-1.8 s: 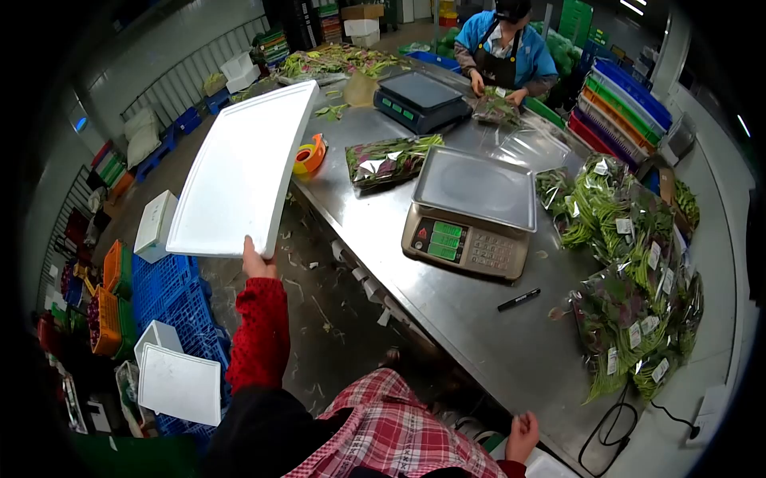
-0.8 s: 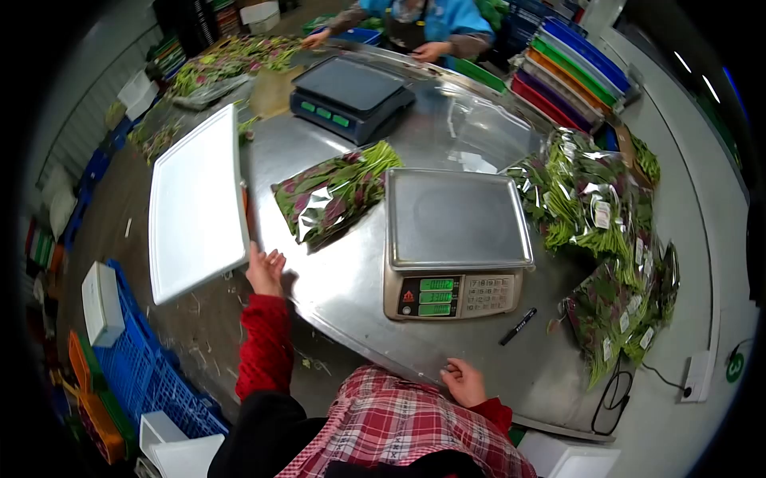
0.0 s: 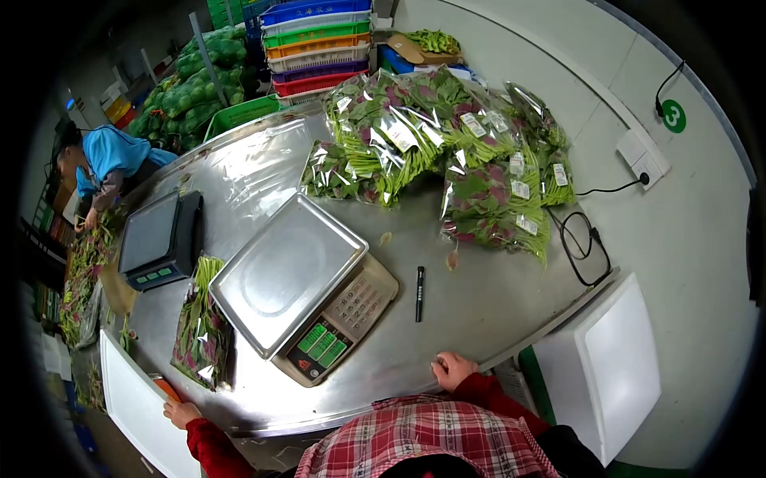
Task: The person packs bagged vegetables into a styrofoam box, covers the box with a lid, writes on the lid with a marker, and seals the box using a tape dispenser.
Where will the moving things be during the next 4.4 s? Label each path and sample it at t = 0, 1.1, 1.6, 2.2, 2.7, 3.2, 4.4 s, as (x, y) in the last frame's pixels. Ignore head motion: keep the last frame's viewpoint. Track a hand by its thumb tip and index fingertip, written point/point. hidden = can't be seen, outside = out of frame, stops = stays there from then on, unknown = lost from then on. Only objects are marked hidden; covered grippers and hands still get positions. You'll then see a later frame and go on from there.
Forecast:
bag of leafy greens: (493, 191) (493, 191) (538, 183) (640, 278) (592, 338) (581, 339) (597, 323)
bag of leafy greens: (500, 227) (500, 227) (500, 227) (500, 227) (500, 227) (500, 227) (650, 324)
left hand: (180, 402)/(167, 397) (499, 219)/(493, 230) (533, 173)/(532, 175) (644, 294)/(646, 293) (619, 317)/(620, 309) (612, 321)/(617, 312) (642, 326)/(640, 326)
right hand: (434, 366)/(440, 356) (596, 332)/(608, 323) (579, 337)/(590, 332) (670, 330)/(651, 320) (600, 349)/(594, 346) (587, 344)/(581, 345) (651, 336)/(643, 331)

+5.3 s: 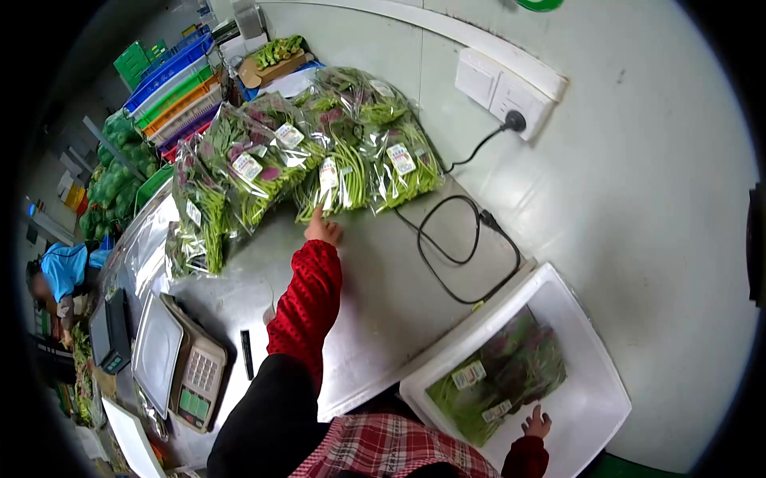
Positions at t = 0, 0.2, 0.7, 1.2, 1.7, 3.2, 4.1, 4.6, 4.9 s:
bag of leafy greens: (335, 167) (334, 166) (431, 342) (565, 408) (535, 418) (572, 400) stops
bag of leafy greens: (254, 173) (254, 173) (254, 173) (254, 173) (254, 173) (310, 254) (492, 350) (524, 378) (596, 407)
left hand: (318, 206)/(323, 214) (312, 193)/(316, 197) (382, 371)/(383, 344) (472, 435)/(477, 422) (461, 414)/(463, 405) (252, 223)/(264, 219) (438, 316)/(439, 333) (412, 310)/(412, 322) (481, 352)/(479, 348)
right hand: (538, 406)/(544, 413) (539, 405)/(546, 410) (492, 344)/(461, 340) (582, 423)/(580, 414) (546, 431)/(549, 438) (492, 359)/(514, 327) (526, 344)/(525, 341) (551, 369)/(548, 366) (608, 410)/(608, 403)

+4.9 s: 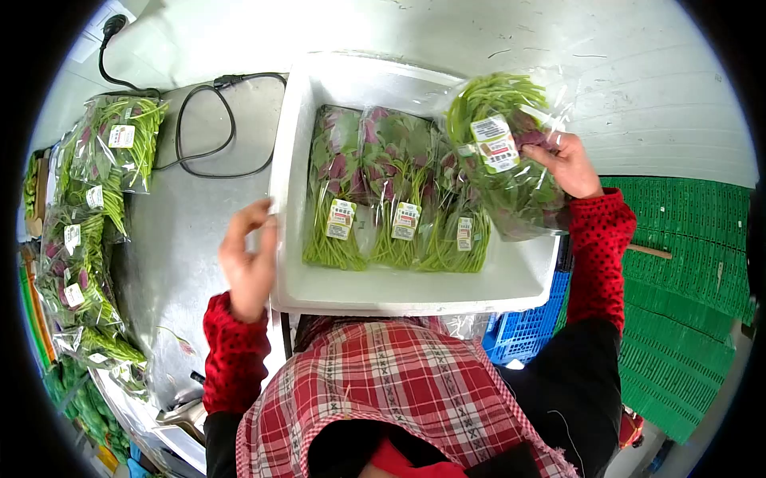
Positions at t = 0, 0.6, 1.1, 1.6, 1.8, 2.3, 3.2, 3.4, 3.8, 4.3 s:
bag of leafy greens: (505, 155) (541, 178) (498, 206) (466, 184) (472, 181) (479, 171) (479, 171) (479, 171) (479, 171) hidden
bag of leafy greens: (123, 137) (123, 137) (123, 137) (123, 137) (123, 137) (117, 136) (292, 294) (383, 190) (357, 187) (376, 193)
left hand: (273, 221)/(267, 219) (428, 252)/(437, 222) (451, 264)/(451, 233) (435, 262)/(431, 260) (436, 249)/(427, 230) (145, 162)/(149, 170) unknown
right hand: (525, 150)/(518, 142) (505, 230)/(506, 229) (476, 223)/(463, 210) (463, 174)/(477, 156) (492, 187)/(510, 173) (480, 191)/(502, 173) (388, 246)/(356, 243) (422, 162)/(405, 153) (369, 162)/(361, 159) (399, 165)/(420, 150)

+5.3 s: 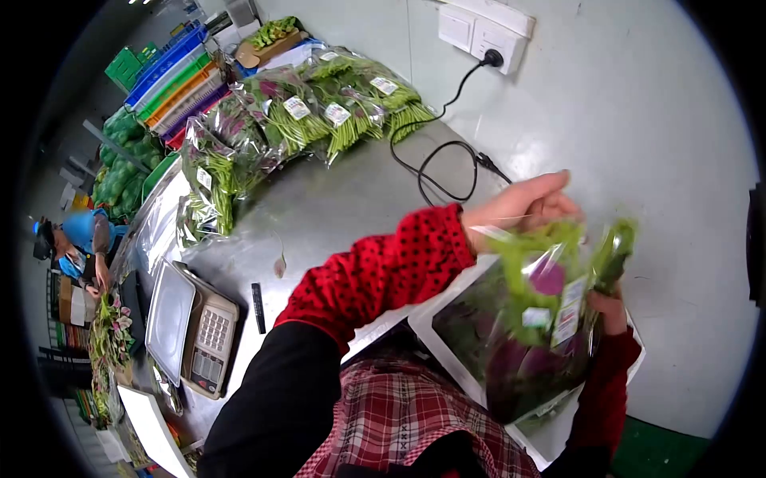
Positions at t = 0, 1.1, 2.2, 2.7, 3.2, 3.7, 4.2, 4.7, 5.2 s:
bag of leafy greens: (545, 317) (519, 314) hidden (522, 305) stops
bag of leafy greens: (291, 110) (291, 110) (534, 318) (537, 353) (538, 335) hidden hidden hidden (564, 347)
bag of leafy greens: hidden hidden hidden hidden (286, 114) (271, 121) (362, 254) (617, 391) (596, 388)
left hand: (557, 171)/(579, 217) (404, 177)/(393, 168) (615, 187)/(620, 230) (535, 360)/(526, 345) (458, 217)/(444, 205) (277, 151)/(282, 153) (386, 310)/(379, 321) (505, 414)/(513, 413) (522, 395)/(519, 389)
right hand: (588, 294)/(586, 263) (522, 294)/(547, 277) (613, 329)/(614, 307) (576, 342)/(574, 350) (554, 332)/(576, 323) (571, 295)/(593, 290) (463, 308)/(467, 289) (594, 359)/(585, 340) (580, 385)/(611, 380)

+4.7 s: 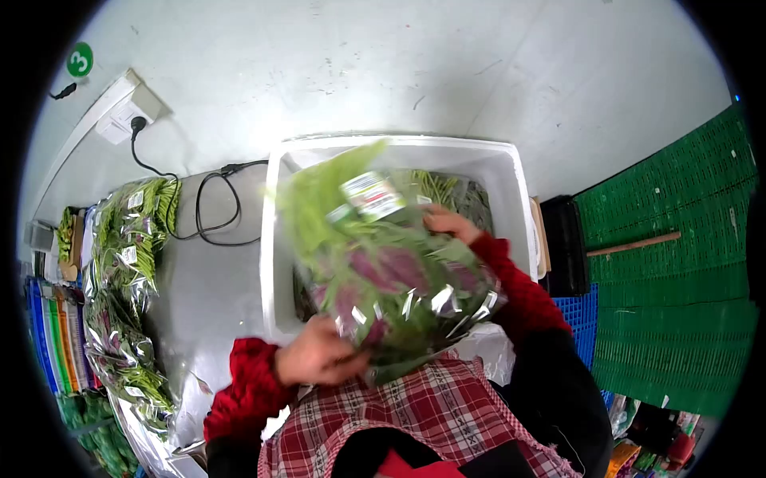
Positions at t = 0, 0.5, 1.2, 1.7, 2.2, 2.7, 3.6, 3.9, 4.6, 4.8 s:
bag of leafy greens: (383, 263) (467, 233) hidden hidden (362, 233) stops
bag of leafy greens: (130, 379) (130, 379) (130, 379) (126, 383) (254, 240) (321, 230) (334, 255) (318, 244) stops
bag of leafy greens: hidden hidden hidden hidden hidden hidden (129, 369) (129, 369) (144, 352) (209, 272)
left hand: (364, 355)/(364, 350) (429, 294)/(421, 292) (146, 384)/(161, 376) (133, 391)/(134, 389) (281, 340)/(280, 328) (341, 310)/(330, 292) (350, 305)/(347, 282) (164, 358)/(173, 365) (175, 358)/(173, 351) (285, 348)/(273, 334)
right hand: (421, 218)/(406, 209) (471, 235)/(495, 202) (386, 200)/(412, 169) (236, 295)/(226, 282) (276, 219)/(270, 214) (351, 246)/(349, 242) (315, 223)/(310, 194) (335, 202)/(340, 175) (181, 322)/(186, 323) (198, 288)/(200, 283)

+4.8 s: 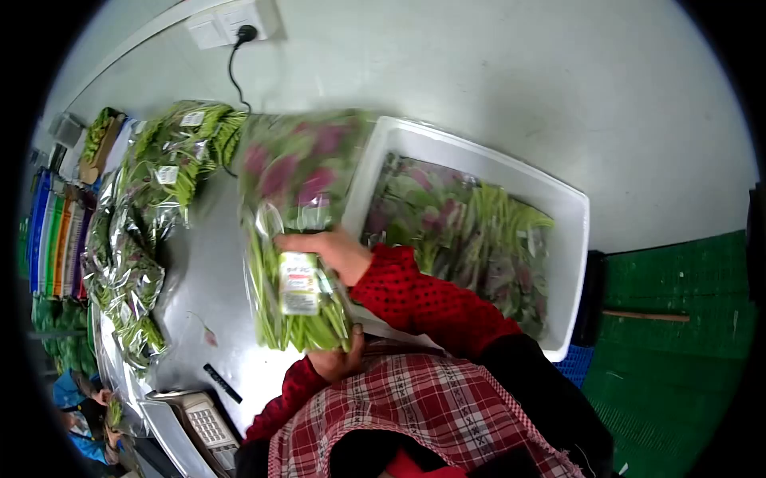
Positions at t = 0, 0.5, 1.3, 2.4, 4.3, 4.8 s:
bag of leafy greens: (299, 227) (488, 251) (460, 237) hidden hidden hidden
bag of leafy greens: (170, 176) (170, 176) (170, 176) (302, 260) hidden hidden
bag of leafy greens: hidden hidden (124, 273) hidden (139, 270) (181, 291)
left hand: (356, 330)/(350, 314) (465, 317)/(474, 285) (453, 323)/(470, 305) (227, 321)/(245, 301) (143, 279)/(158, 278) (179, 318)/(178, 311)
right hand: (283, 241)/(278, 235) (473, 265)/(463, 265) (452, 208)/(464, 180) (334, 254)/(318, 221) (449, 192)/(476, 172) (276, 249)/(274, 240)

